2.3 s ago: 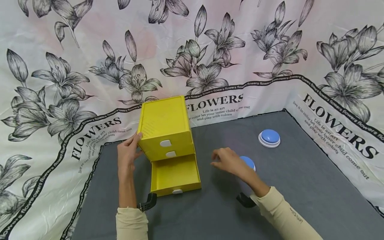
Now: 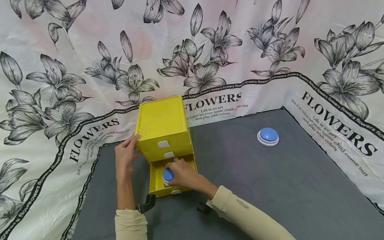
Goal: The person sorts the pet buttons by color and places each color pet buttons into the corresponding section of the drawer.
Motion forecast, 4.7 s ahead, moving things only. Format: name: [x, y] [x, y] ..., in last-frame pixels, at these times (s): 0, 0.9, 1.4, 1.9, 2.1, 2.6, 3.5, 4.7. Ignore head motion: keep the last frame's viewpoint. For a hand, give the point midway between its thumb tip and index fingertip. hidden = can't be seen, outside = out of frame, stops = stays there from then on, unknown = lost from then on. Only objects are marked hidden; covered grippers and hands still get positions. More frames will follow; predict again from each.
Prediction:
blue pet button: [268, 136] [268, 136] [268, 136] [267, 136] [267, 136] [260, 132] [201, 159] [185, 173]
right hand: [171, 175] [166, 178] [198, 155] unknown

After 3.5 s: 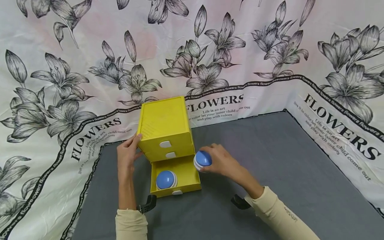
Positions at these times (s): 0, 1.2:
blue pet button: [203, 160] [187, 174]
right hand: [203, 161] [179, 182]

